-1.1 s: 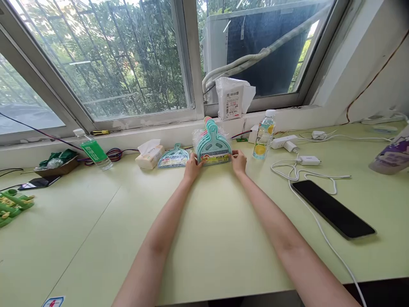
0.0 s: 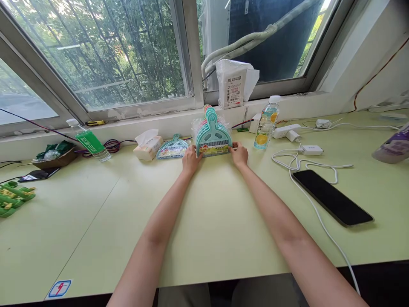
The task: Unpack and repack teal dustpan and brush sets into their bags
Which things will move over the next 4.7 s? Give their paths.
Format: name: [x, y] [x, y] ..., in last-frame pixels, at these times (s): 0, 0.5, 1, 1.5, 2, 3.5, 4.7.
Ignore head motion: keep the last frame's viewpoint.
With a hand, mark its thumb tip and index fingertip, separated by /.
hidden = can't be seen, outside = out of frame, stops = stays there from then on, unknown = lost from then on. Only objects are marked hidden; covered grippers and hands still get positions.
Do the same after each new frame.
left hand: [201, 154]/[197, 150] [210, 160]/[214, 160] [208, 159]/[212, 151] [203, 156]/[208, 154] [200, 154]/[202, 155] [201, 155]/[197, 145] [199, 156]/[197, 159]
right hand: [230, 147]/[230, 146] [230, 147]/[232, 146] [216, 156]/[214, 154] [225, 150]/[224, 152] [232, 146]/[230, 146] [230, 144]/[230, 145] [230, 148]/[230, 146]

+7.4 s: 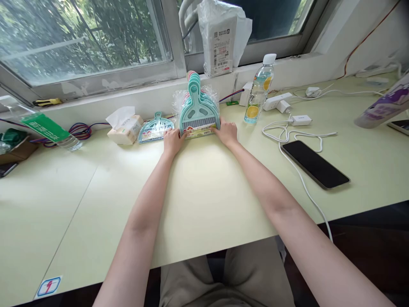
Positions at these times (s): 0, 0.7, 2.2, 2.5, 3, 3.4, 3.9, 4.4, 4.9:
teal dustpan: [157, 129] [157, 129] [157, 129] [157, 129] [153, 139] [160, 154] [169, 163] [163, 157] [166, 148]
teal hand brush: [157, 128] [157, 128] [157, 128] [157, 128] [153, 138] [160, 152] [168, 161] [162, 155] [166, 145]
clear plastic bag: [157, 129] [157, 129] [157, 129] [157, 129] [153, 139] [160, 155] [168, 164] [162, 158] [166, 149]
yellow printed label card: [155, 135] [155, 135] [155, 135] [155, 135] [157, 147] [160, 164] [171, 175] [165, 171] [173, 161]
left hand: [188, 132]/[182, 139] [184, 133]/[182, 138] [183, 130]/[183, 134] [172, 127]/[172, 125] [157, 149]/[158, 150] [147, 159]/[136, 150] [155, 161]/[153, 161] [148, 155]/[142, 145] [144, 149]/[140, 138]
right hand: [212, 126]/[218, 122] [220, 126]/[219, 123] [221, 123]/[221, 117] [224, 120]/[223, 112] [219, 126]/[216, 120] [203, 151]/[198, 152] [192, 170]/[183, 161] [185, 171]/[183, 170] [187, 154]/[188, 162]

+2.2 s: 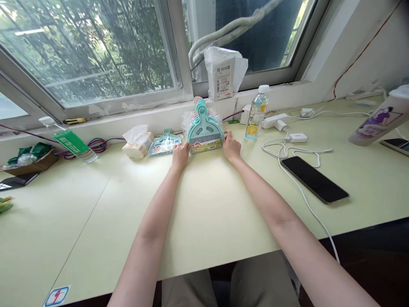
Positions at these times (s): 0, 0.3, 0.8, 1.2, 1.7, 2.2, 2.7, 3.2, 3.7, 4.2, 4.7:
teal dustpan: [165, 144] [165, 144] [163, 153] [168, 166] [176, 175] [171, 169] [175, 161] [184, 161] [187, 167] [190, 180] [195, 161]
teal hand brush: [165, 143] [165, 143] [162, 152] [168, 164] [176, 173] [170, 167] [174, 159] [183, 160] [186, 165] [188, 177] [195, 160]
clear plastic bag: [165, 144] [165, 144] [162, 153] [168, 167] [176, 176] [171, 170] [175, 162] [183, 164] [181, 169] [174, 181] [145, 177]
yellow printed label card: [163, 149] [163, 149] [167, 160] [169, 175] [179, 185] [174, 182] [182, 172] [197, 171] [201, 170] [202, 177] [211, 163]
left hand: [190, 145]/[190, 149] [181, 142]/[180, 141] [167, 162]/[167, 163] [157, 171]/[148, 162] [165, 173]/[163, 173] [159, 167]/[154, 158] [157, 162]/[153, 152] [168, 166]/[174, 165] [159, 161]/[163, 159] [165, 167]/[168, 166] [141, 162]/[142, 161]
right hand: [225, 139]/[225, 134] [227, 137]/[226, 130] [223, 143]/[220, 136] [208, 164]/[204, 165] [198, 182]/[190, 173] [192, 182]/[190, 182] [195, 167]/[195, 175] [199, 165]/[206, 158] [200, 165]/[204, 158] [198, 173]/[199, 161] [210, 157]/[215, 150]

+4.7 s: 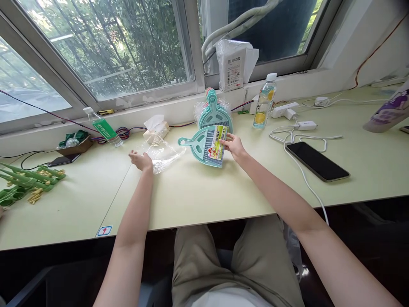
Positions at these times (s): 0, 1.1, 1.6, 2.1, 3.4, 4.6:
teal dustpan: [204, 145] [212, 163] [211, 165] [208, 162] [211, 162] [220, 162]
teal hand brush: [204, 144] [211, 160] [209, 164] [234, 143] [243, 152] [222, 165]
yellow printed label card: [218, 142] [298, 146] stops
left hand: [160, 142]/[160, 142] [199, 152]/[201, 155] [200, 149]/[203, 155] [195, 148]/[196, 156] [195, 156]/[190, 166] [199, 163]/[206, 161]
right hand: [218, 140]/[222, 135] [278, 129]/[263, 126] [206, 150]/[208, 156] [228, 124]/[227, 137] [235, 146]/[239, 145] [210, 162]/[211, 159]

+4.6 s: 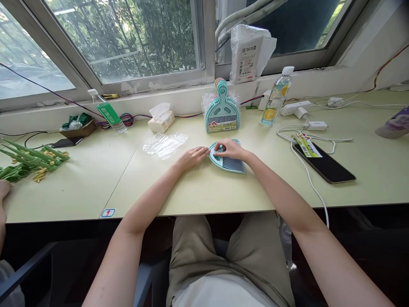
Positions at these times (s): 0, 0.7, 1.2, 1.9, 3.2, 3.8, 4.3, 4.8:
teal dustpan: [225, 156] [225, 156] [219, 154] [209, 147] [206, 139] [205, 137] [208, 135] [209, 136]
teal hand brush: [226, 159] [226, 157] [218, 153] [209, 145] [206, 137] [204, 135] [206, 133] [208, 135]
yellow printed label card: [308, 145] [308, 145] [308, 145] [304, 148] [209, 147] [208, 145] [212, 142] [214, 141]
left hand: [203, 155]/[210, 154] [204, 153]/[210, 151] [213, 149]/[214, 144] [202, 146]/[200, 143] [199, 143]/[198, 139] [198, 146]/[194, 136] [200, 146]/[195, 134] [188, 135]/[190, 134]
right hand: [214, 155]/[216, 152] [214, 153]/[215, 150] [218, 139]/[220, 133] [286, 136]/[286, 133] [207, 153]/[198, 150] [213, 144]/[209, 135] [212, 142]/[215, 138] [215, 142]/[218, 139]

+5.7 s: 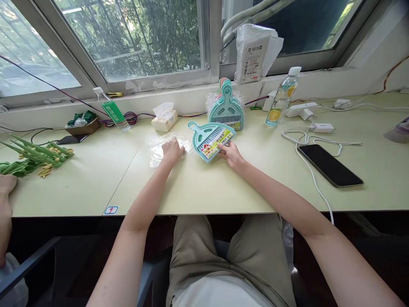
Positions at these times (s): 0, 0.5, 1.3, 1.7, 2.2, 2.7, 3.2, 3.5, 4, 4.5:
teal dustpan: [212, 139] [206, 146] [209, 141] [207, 143] [209, 134] [212, 130] stops
teal hand brush: [210, 137] [205, 145] [207, 139] [206, 140] [208, 131] [211, 128] stops
clear plastic bag: [168, 149] [170, 143] [181, 126] [192, 126] [201, 118] [205, 120] stops
left hand: [183, 147]/[178, 145] [177, 142]/[180, 141] [188, 138]/[189, 140] [196, 142]/[195, 143] [177, 127]/[175, 126] [201, 135]/[205, 135] [212, 144]/[206, 135] [210, 145]/[193, 133] [208, 142]/[194, 132] [210, 141]/[202, 130]

